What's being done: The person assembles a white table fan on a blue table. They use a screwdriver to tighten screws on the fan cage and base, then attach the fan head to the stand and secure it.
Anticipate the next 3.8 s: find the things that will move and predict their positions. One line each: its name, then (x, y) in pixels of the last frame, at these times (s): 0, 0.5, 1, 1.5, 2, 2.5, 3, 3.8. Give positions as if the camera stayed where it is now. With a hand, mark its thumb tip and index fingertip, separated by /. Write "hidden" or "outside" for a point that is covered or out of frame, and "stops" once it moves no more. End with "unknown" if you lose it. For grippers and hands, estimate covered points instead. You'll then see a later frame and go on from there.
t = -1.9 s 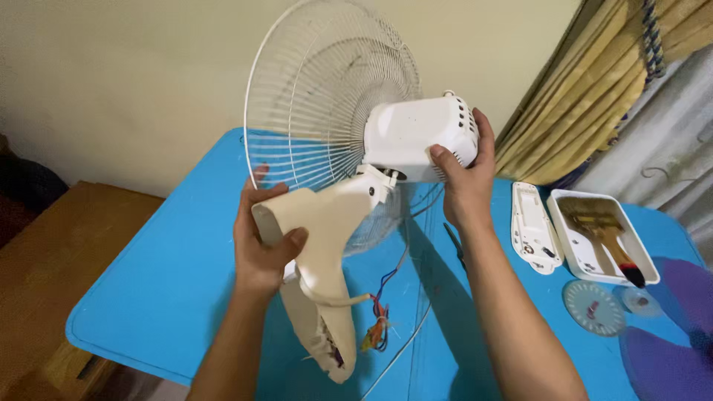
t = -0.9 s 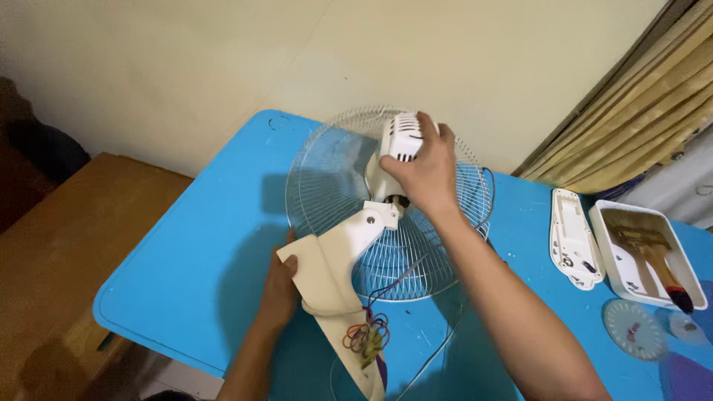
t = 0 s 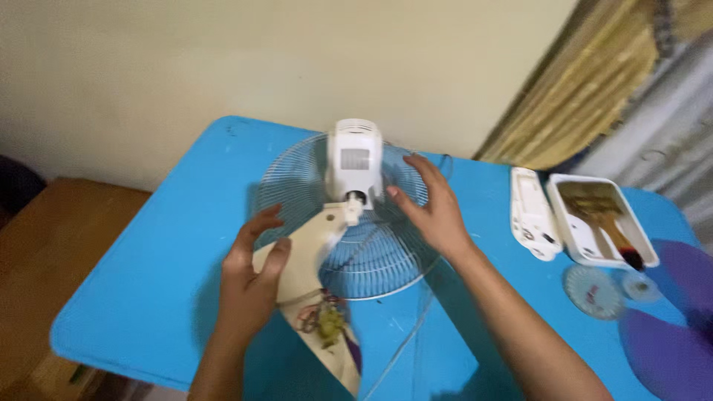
red and white handled screwdriver: (505, 282) (505, 282) (505, 282) (505, 282) (505, 282) (505, 282) (516, 250) (533, 276)
small metal screw: hidden hidden hidden hidden (557, 225) (478, 249) (454, 237) (471, 244)
left hand: (284, 242)/(281, 224) (511, 276)/(500, 250) (519, 261)/(520, 245) (538, 234)/(538, 226) (557, 233)/(560, 221) (472, 248)/(471, 246) (452, 242)/(450, 237) (460, 243)/(466, 236)
right hand: (391, 192)/(408, 158) (558, 228)/(564, 218) (584, 240)/(583, 233) (603, 215)/(605, 213) (561, 227)/(552, 228) (501, 247)/(507, 246) (523, 261)/(522, 267) (551, 289)/(544, 285)

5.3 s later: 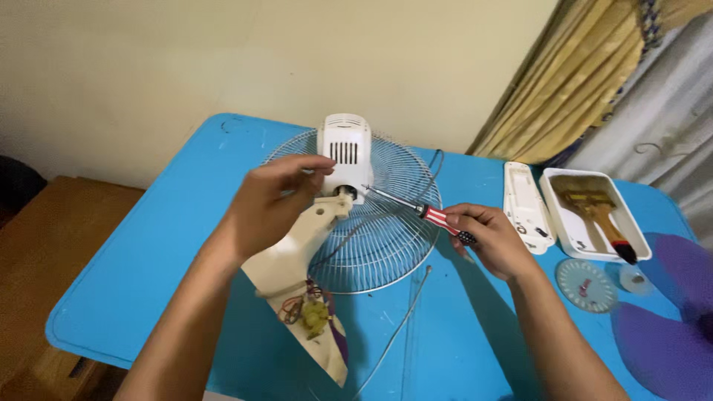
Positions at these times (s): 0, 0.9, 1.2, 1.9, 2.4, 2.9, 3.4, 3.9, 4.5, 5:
red and white handled screwdriver: (432, 215) (412, 207) (411, 206) (405, 198) (371, 166) (403, 166) (450, 194) (462, 218) (456, 219) (454, 218)
small metal screw: (364, 186) (351, 201) (352, 202) (351, 202) hidden hidden hidden hidden hidden hidden
left hand: (319, 177)/(331, 163) (343, 203)/(349, 200) (342, 203)/(347, 201) (344, 209)/(343, 210) (344, 214)/(347, 208) (339, 209)/(343, 200) (336, 214)/(342, 205) (334, 220)/(339, 205) stops
right hand: (452, 218)/(441, 219) (435, 208)/(428, 213) (435, 209)/(427, 211) (428, 198)/(425, 201) (389, 157)/(398, 155) (433, 158)/(432, 157) (476, 208)/(472, 198) (474, 233)/(474, 219) (463, 239)/(464, 224) (462, 239)/(462, 226)

